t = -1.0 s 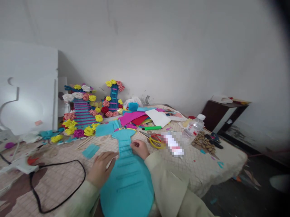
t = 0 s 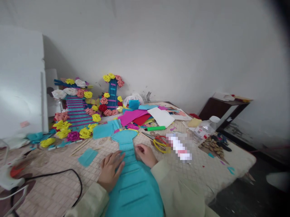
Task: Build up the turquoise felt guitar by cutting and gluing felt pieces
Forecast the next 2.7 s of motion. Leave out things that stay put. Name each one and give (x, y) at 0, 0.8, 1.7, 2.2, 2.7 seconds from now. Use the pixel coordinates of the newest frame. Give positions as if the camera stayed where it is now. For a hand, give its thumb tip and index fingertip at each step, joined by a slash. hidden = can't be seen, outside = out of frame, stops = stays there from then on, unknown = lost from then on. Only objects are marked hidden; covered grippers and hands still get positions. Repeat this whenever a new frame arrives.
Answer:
turquoise felt guitar: (133, 179) (134, 177) (131, 174) (139, 160) (129, 173)
left hand: (122, 163)/(126, 155) (119, 162)/(121, 158) (121, 165)/(124, 164) (99, 167)/(93, 183) (60, 202)/(64, 189)
right hand: (136, 149)/(134, 148) (138, 149)/(135, 150) (136, 155)/(134, 155) (149, 141)/(145, 140) (136, 154)/(133, 152)

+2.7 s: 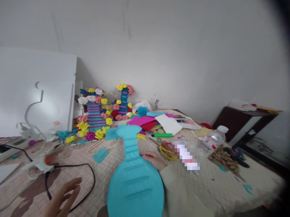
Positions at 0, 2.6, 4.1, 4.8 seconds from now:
turquoise felt guitar: (135, 175) (124, 177) (127, 178) (127, 178)
yellow and red scissors: (166, 149) (166, 149) (162, 148) (154, 135)
short wooden stick: hidden (99, 146) (116, 153) hidden
small turquoise felt piece: (101, 156) (94, 143) stops
left hand: (80, 188)/(82, 179) (102, 149)/(103, 151) (117, 155)/(117, 157) (117, 156)/(109, 167)
right hand: (143, 157)/(140, 155) (133, 162)/(131, 157) (165, 151)/(165, 146) (146, 136)/(148, 136)

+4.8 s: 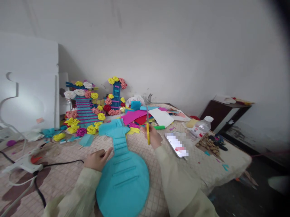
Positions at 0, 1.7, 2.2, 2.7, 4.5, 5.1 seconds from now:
yellow and red scissors: (148, 127) hidden (132, 142) stops
short wooden stick: hidden (120, 126) (121, 130) (123, 130) (128, 131) (128, 130)
left hand: (111, 150)/(104, 161) (120, 128)/(117, 131) (124, 132)/(123, 131) (124, 132)/(124, 132) (124, 133)/(125, 132) (125, 133)/(126, 133)

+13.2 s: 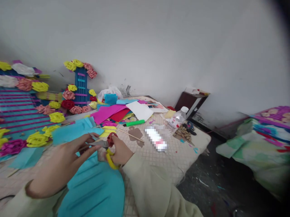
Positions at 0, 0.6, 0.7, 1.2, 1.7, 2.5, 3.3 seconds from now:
smartphone: (156, 139) (156, 139) (156, 139) (156, 139) (156, 139) (156, 139) (151, 134)
left hand: (100, 145)/(98, 140) (105, 142)/(102, 138) (104, 141)/(102, 137) (102, 140)/(99, 137) stops
right hand: (105, 155)/(109, 146) (122, 149)/(120, 134) (137, 139)/(132, 131) (153, 133)/(146, 126) (165, 140)/(158, 133) (167, 143)/(162, 137) (154, 144)/(158, 130)

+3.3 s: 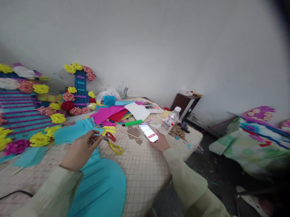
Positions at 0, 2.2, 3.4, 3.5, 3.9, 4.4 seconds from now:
yellow and red scissors: (109, 141) (108, 150) stops
smartphone: (149, 133) (143, 132) stops
left hand: (104, 137)/(100, 136) (92, 146)/(94, 136) (86, 150)/(97, 141) (85, 149)/(97, 139) (87, 151)/(97, 141) (85, 150)/(93, 144)
right hand: (151, 142)/(155, 129) (97, 158)/(101, 146) (99, 160)/(103, 156) (100, 162)/(104, 156) (99, 162)/(103, 156) (98, 160)/(102, 155)

